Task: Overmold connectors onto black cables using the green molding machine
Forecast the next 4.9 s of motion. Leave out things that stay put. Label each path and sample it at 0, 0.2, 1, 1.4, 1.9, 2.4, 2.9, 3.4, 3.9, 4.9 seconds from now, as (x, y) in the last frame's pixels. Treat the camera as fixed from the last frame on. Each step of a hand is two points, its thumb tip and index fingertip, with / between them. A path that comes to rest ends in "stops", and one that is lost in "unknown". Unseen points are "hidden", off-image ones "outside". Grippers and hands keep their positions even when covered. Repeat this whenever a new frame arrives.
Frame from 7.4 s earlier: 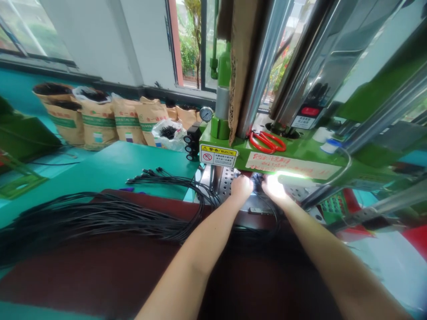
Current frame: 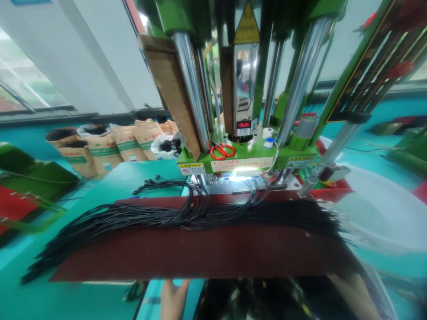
black cable bunch with connectors: hidden hidden hidden hidden hidden (283, 193) (292, 221) (292, 280) (301, 287) (303, 283)
right hand: (326, 264)/(327, 258) (327, 265)/(330, 262) (330, 267)/(327, 259) (350, 276)/(350, 254) (370, 285)/(368, 262) (339, 273)/(323, 258) (362, 214)/(348, 203) (285, 283)/(265, 273) (306, 229)/(287, 226) (315, 238)/(305, 232)

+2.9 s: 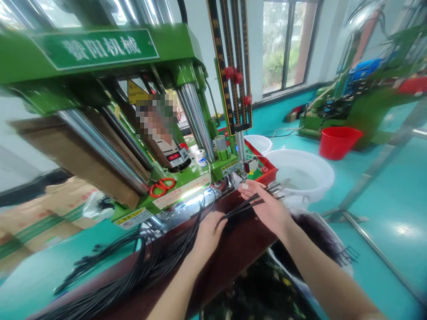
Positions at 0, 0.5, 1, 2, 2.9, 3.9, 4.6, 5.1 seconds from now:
black cable bunch with connectors: (228, 215) (235, 263) (250, 263) (251, 259) (247, 266) (217, 278) (248, 251) (251, 255)
left hand: (225, 220)/(227, 219) (245, 290)/(251, 289) (253, 242)/(260, 256) (253, 234)/(257, 243) (268, 272)/(252, 253) (183, 254)/(191, 261) (257, 233)/(266, 242) (256, 222)/(261, 234)
right hand: (256, 188)/(249, 183) (227, 270)/(214, 273) (237, 216)/(227, 221) (249, 219)/(245, 217) (239, 237)/(244, 241) (253, 231)/(257, 234) (245, 220)/(241, 215) (238, 227)/(225, 224)

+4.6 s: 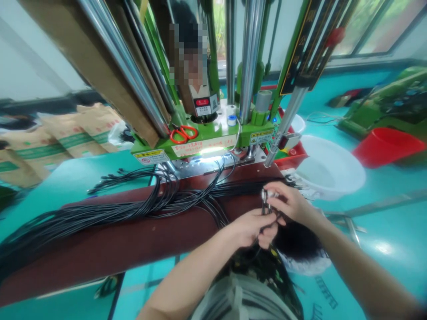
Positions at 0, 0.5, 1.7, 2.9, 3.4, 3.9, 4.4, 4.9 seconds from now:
black cable bunch with connectors: (262, 227) (262, 230) (248, 230) (248, 232) (243, 230) (244, 232) stops
metal connector fixture bar: hidden hidden (263, 186) (257, 186) (258, 185) (253, 188) (255, 189) (255, 192)
left hand: (280, 215)/(284, 225) (278, 203)/(278, 215) (268, 211)/(261, 211) (265, 202)/(256, 207) (251, 192)/(252, 199) (259, 198)/(254, 207) (248, 192)/(249, 199) (250, 193)/(248, 200)
right hand: (268, 197)/(263, 191) (258, 202)/(243, 193) (273, 195)/(266, 199) (271, 200)/(264, 191) (270, 201)/(264, 191) (267, 205)/(260, 194) stops

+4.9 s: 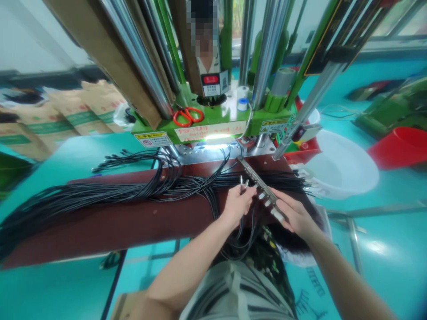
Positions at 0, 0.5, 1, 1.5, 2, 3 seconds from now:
black cable bunch with connectors: (244, 227) (243, 226) (239, 225) (239, 224) (237, 224) (233, 246)
metal connector fixture bar: (261, 185) (257, 184) (257, 186) (256, 187) (255, 188) (263, 214)
left hand: (256, 186)/(252, 193) (251, 183)/(249, 193) (251, 185)/(246, 199) (238, 179)/(240, 188) (238, 180)/(235, 193) (250, 245)/(248, 248)
right hand: (275, 199)/(267, 189) (272, 201)/(264, 189) (272, 201)/(264, 191) (271, 201)/(263, 191) (271, 202)/(263, 192) (287, 251)/(275, 226)

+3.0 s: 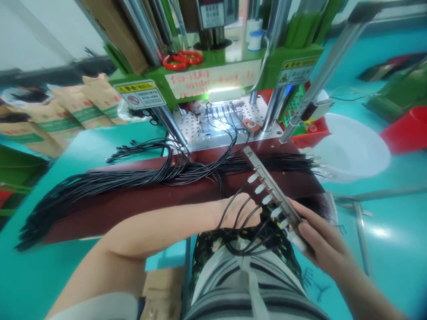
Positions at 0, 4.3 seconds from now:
black cable bunch with connectors: (246, 220) (215, 182)
metal connector fixture bar: (274, 191) (269, 153)
left hand: (262, 219)/(260, 220) (239, 129)/(238, 130)

